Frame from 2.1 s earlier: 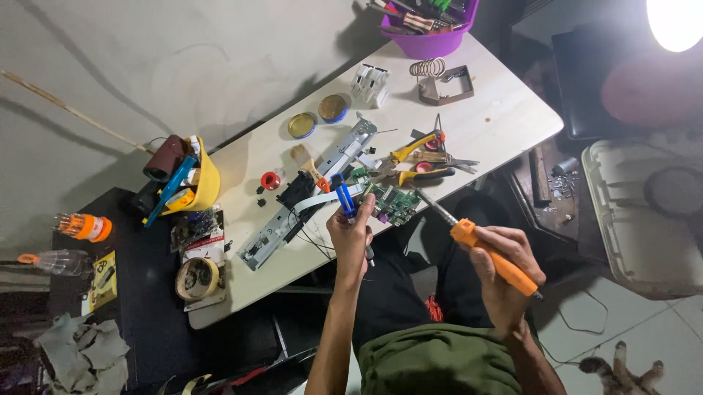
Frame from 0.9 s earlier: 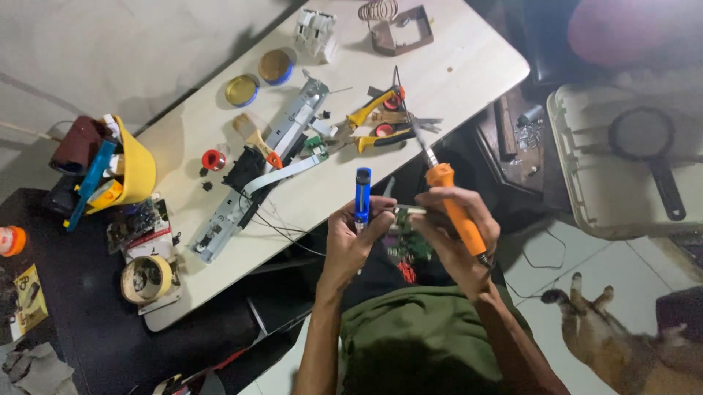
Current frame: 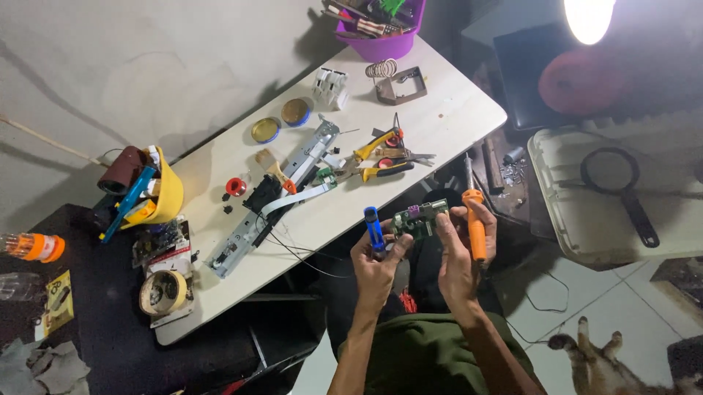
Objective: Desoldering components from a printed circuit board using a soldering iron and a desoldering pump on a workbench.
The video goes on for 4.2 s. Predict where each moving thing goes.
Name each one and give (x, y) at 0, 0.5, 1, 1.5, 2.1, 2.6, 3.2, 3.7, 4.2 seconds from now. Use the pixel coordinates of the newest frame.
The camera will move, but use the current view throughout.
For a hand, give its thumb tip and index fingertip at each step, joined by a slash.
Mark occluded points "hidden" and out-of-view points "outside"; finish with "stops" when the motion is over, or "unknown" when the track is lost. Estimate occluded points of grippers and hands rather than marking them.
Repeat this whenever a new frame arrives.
orange soldering iron: (475, 205) (481, 197) (448, 214) (430, 221) (431, 223) (422, 227) stops
blue desoldering pump: (376, 235) (343, 205) (312, 192) (314, 194) (321, 193) (326, 200) (335, 203) stops
green circuit board: (420, 219) (384, 188) (348, 168) (350, 173) (358, 175) (365, 180) (373, 185) stops
left hand: (412, 239)/(395, 221) (371, 203)/(363, 201) (337, 183)/(332, 186) (343, 189)/(336, 189) (349, 189)/(343, 192) (363, 197)/(349, 191) (370, 202)/(358, 193) stops
right hand: (443, 216)/(472, 201) (489, 211)/(489, 188) (472, 233)/(455, 203) (442, 238)/(437, 215) (443, 238)/(437, 218) (419, 241)/(427, 218) (422, 242)/(426, 223) (418, 244)/(421, 225) (418, 247)/(419, 229)

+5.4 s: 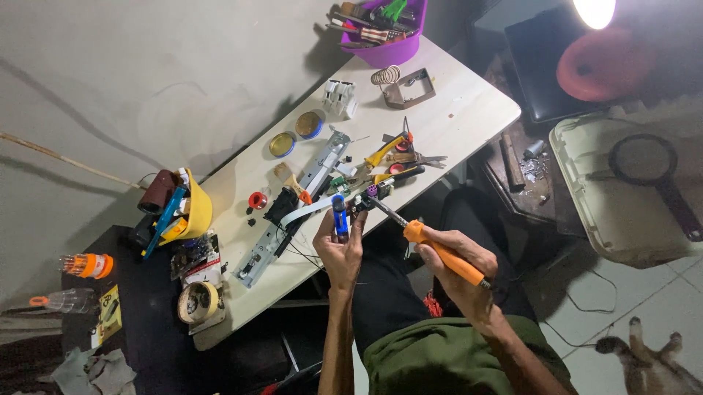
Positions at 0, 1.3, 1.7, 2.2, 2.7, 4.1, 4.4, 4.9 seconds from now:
orange soldering iron: (418, 234) (405, 250) (409, 254) (408, 252) (422, 241) (447, 236) (453, 237) (440, 247)
blue desoldering pump: (341, 221) (314, 245) (311, 257) (317, 254) (347, 278) (402, 295) (386, 289) (327, 251)
green circuit board: (372, 195) (350, 204) (345, 213) (343, 215) (353, 213) (397, 223) (389, 225) (364, 227)
left hand: (373, 217)/(359, 207) (347, 232)/(340, 217) (344, 232)/(332, 220) (344, 231)/(333, 219) (355, 248)/(354, 229) (396, 258)/(411, 246) (393, 281)/(399, 240) (369, 239)/(355, 231)
right hand: (421, 248)/(422, 231) (412, 266)/(414, 252) (420, 261)/(414, 250) (420, 261)/(417, 247) (437, 235)/(422, 242) (457, 225)/(444, 239) (469, 231)/(451, 231) (441, 263)/(440, 242)

